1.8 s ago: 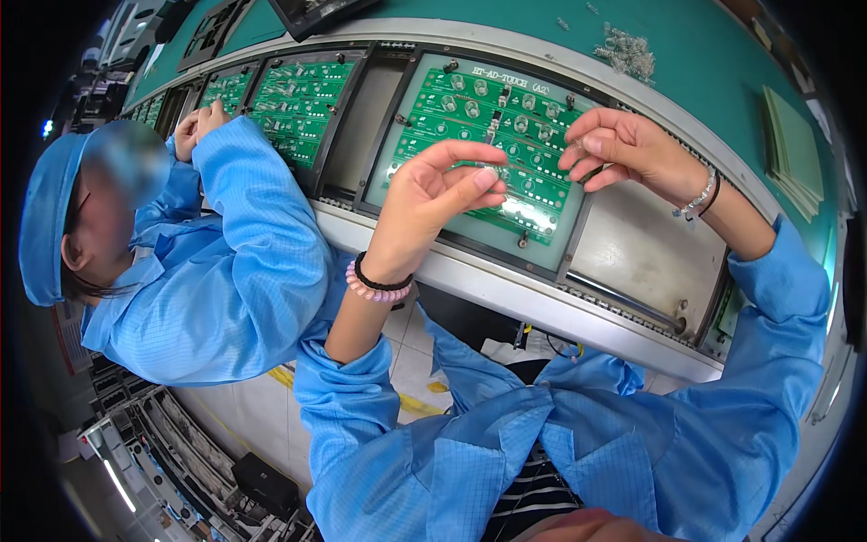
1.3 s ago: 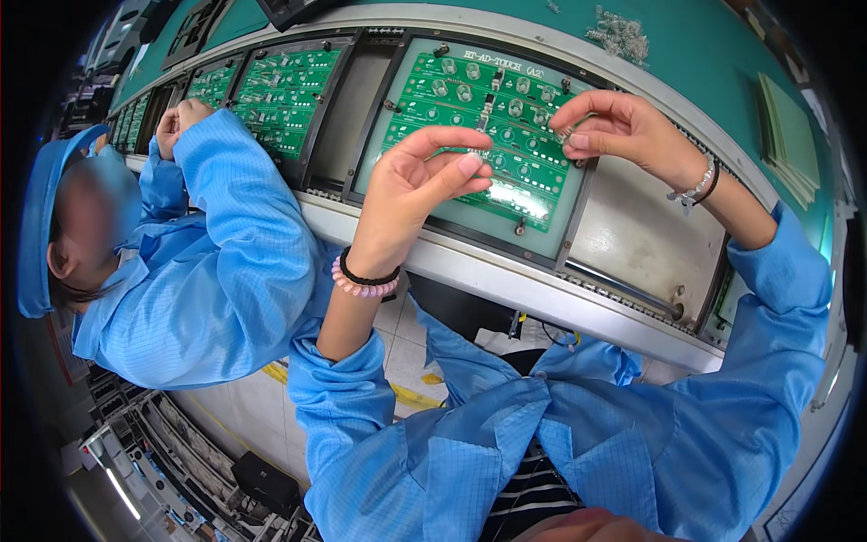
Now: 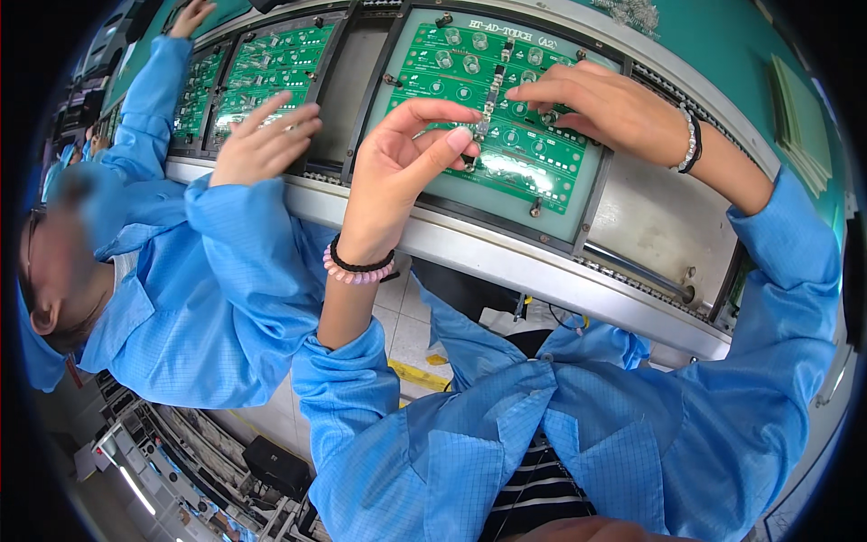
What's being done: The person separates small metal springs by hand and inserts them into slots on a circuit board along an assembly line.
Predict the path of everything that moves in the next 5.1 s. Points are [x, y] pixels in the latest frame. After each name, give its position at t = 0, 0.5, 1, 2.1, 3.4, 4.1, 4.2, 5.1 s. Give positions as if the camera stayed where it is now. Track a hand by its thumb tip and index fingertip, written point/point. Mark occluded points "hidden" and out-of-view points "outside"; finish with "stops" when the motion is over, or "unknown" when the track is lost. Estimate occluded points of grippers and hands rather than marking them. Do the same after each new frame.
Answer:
small metal coil spring: [549, 117] [548, 119] hidden hidden [565, 169] stops
small metal coil spring: [471, 129] [468, 126] [473, 122] [492, 121] [510, 124] [549, 141] [547, 140] [545, 160]
left hand: [462, 137]/[465, 113] [458, 135]/[461, 111] [465, 131]/[470, 105] [485, 132]/[488, 106] [506, 132]/[508, 108] [535, 141]/[576, 110] [534, 141]/[576, 108] [540, 163]/[576, 135]
right hand: [564, 121]/[517, 96] [559, 116]/[511, 105] [563, 120]/[503, 107] [578, 131]/[515, 116] [610, 119]/[560, 95] [669, 167]/[645, 141] [651, 155]/[626, 128] [660, 185]/[686, 213]

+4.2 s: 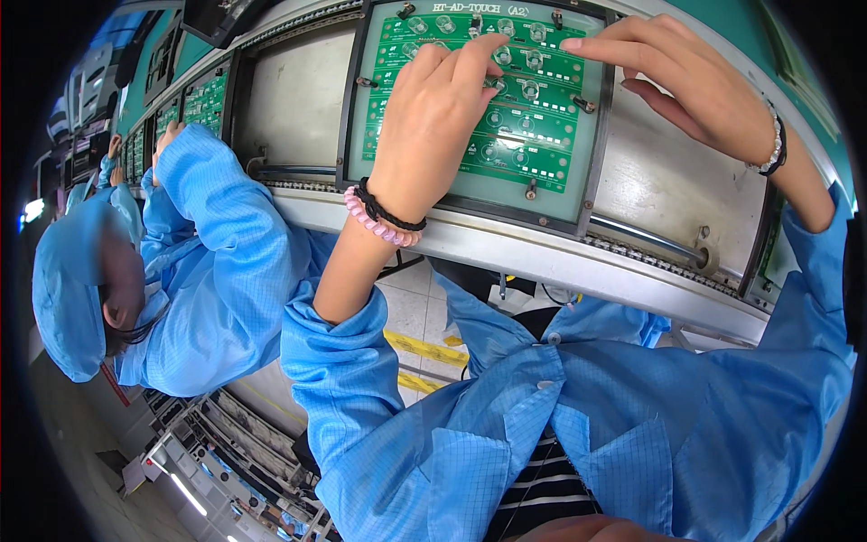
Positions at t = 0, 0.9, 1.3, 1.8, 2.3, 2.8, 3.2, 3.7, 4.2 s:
small metal coil spring: [496, 85] [498, 106] [491, 105] [482, 103] stops
small metal coil spring: hidden hidden hidden hidden [679, 33] [655, 82] [570, 166] [539, 140] [514, 141]
small metal coil spring: hidden hidden hidden hidden hidden outside [396, 165] [433, 206] [420, 211]
left hand: [482, 89]/[505, 42] [492, 109]/[514, 69] [493, 115]/[515, 77] [422, 53]/[429, 30] outside outside [379, 171]/[385, 148] [438, 215]/[423, 191] [425, 210]/[409, 192]
right hand: [621, 74]/[564, 45] [611, 90]/[621, 98] outside outside [689, 14]/[691, 23] [684, 87]/[668, 78] [594, 192]/[600, 175] [557, 147]/[560, 133] [539, 147]/[515, 131]

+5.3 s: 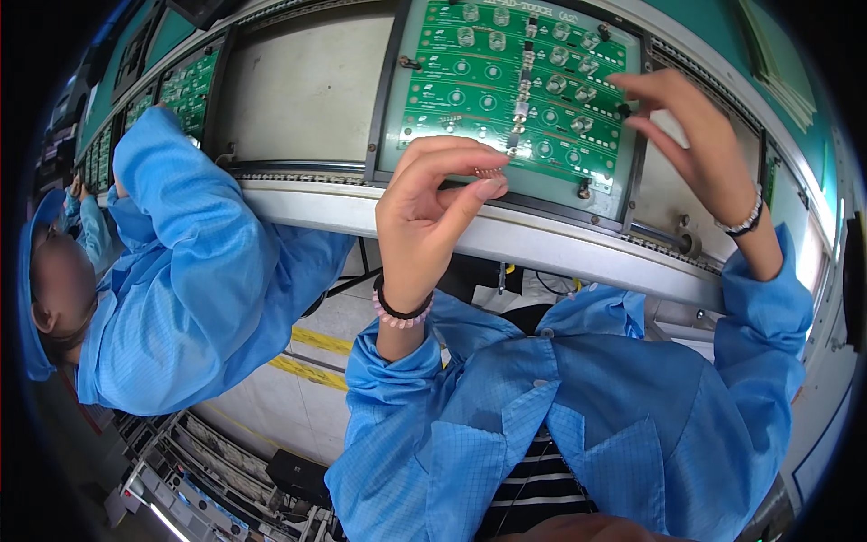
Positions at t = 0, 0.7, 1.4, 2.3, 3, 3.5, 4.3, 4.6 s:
small metal coil spring: [489, 172] [507, 164] [556, 112] [567, 110] [578, 112] stops
left hand: [493, 182]/[491, 159] [498, 169]/[492, 139] [538, 121]/[570, 81] [544, 118]/[582, 76] [554, 121]/[595, 91] [550, 65]/[578, 35] outside outside
right hand: [636, 133]/[612, 92] [667, 140]/[660, 76] [699, 155]/[701, 101] [704, 154]/[705, 100] [700, 150]/[702, 103] [728, 117]/[716, 70] outside outside

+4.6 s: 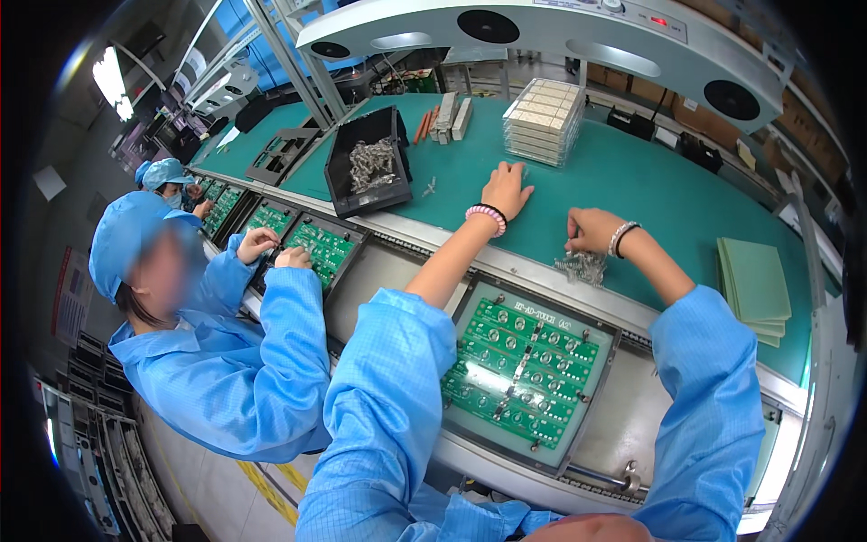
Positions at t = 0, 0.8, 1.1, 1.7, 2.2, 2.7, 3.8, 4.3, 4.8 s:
small metal coil spring: hidden [581, 265] [583, 403] [565, 417] [562, 410] [543, 421] stops
small metal coil spring: hidden hidden [510, 406] [493, 414] [489, 425] [491, 421] [488, 414] [491, 410] [508, 418]
left hand: [527, 185]/[523, 167] [511, 259]/[526, 242] [506, 410]/[516, 389] [491, 423]/[494, 405] [484, 426]/[493, 414] [484, 423]/[493, 410] [479, 417]/[489, 400] [486, 416]/[494, 398] [503, 424]/[510, 407]
right hand: [572, 246]/[576, 233] [595, 257]/[585, 250] [599, 391]/[587, 377] [576, 414]/[573, 402] [574, 410]/[572, 394] [561, 423]/[555, 412] [561, 431]/[553, 416] [569, 432]/[559, 414] [602, 420]/[592, 405]

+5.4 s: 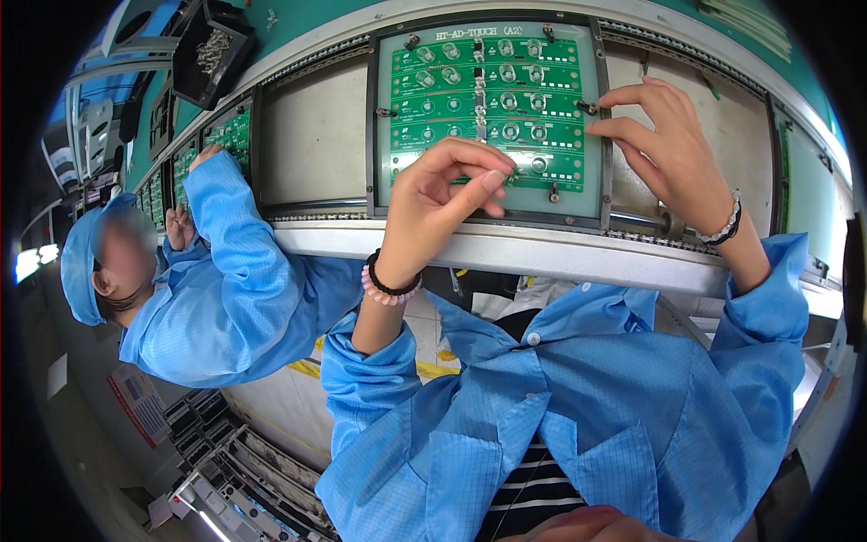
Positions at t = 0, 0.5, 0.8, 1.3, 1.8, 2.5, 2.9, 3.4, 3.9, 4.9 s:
small metal coil spring: [508, 175] [516, 162] [517, 161] [522, 160] [528, 161] [514, 162] stops
left hand: [498, 183]/[501, 161] [498, 177]/[506, 150] [500, 173]/[515, 151] [509, 173]/[523, 148] [507, 171]/[530, 145] outside outside outside outside [435, 199]/[410, 171]
right hand: [637, 139]/[606, 124] [633, 139]/[603, 125] [634, 141]/[601, 128] [633, 139]/[601, 124] [637, 130]/[604, 115] [613, 133]/[588, 55] [595, 124]/[540, 58] outside [512, 48]/[490, 30] [525, 118]/[488, 109]

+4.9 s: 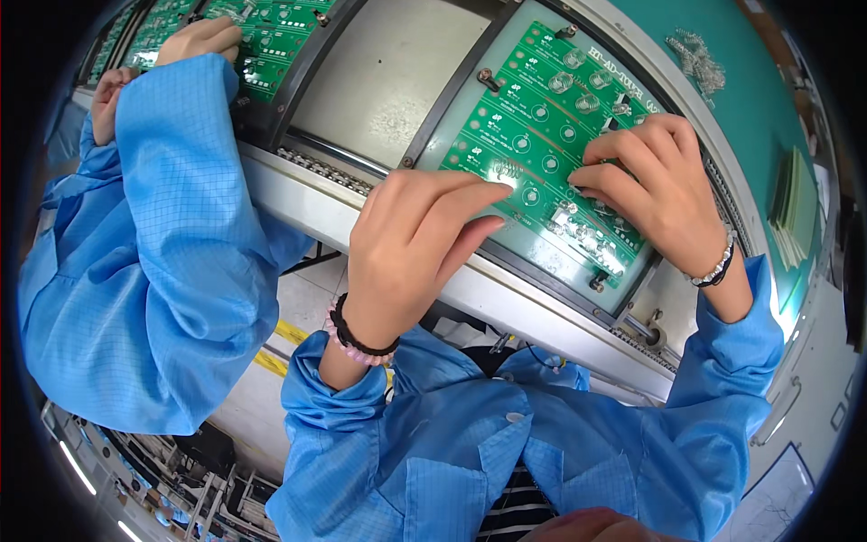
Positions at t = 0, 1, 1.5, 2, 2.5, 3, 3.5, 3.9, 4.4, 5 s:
small metal coil spring: [574, 187] [572, 186] [571, 188] [577, 183] [589, 278] [600, 297] [575, 205] [567, 206] stops
left hand: [481, 216]/[493, 183] [492, 232]/[497, 221] [506, 231]/[514, 210] [510, 230]/[523, 208] [569, 297]/[574, 246] [569, 313]/[585, 278] [496, 244]/[496, 215] [494, 244]/[492, 217] [492, 244]/[488, 214] [492, 242]/[482, 210]
right hand: [600, 193]/[588, 170] [596, 188]/[589, 169] [596, 193]/[587, 172] [603, 209]/[596, 179] [591, 290]/[603, 257] [602, 300]/[612, 271] [601, 210]/[592, 190] [592, 211]/[580, 187] stops

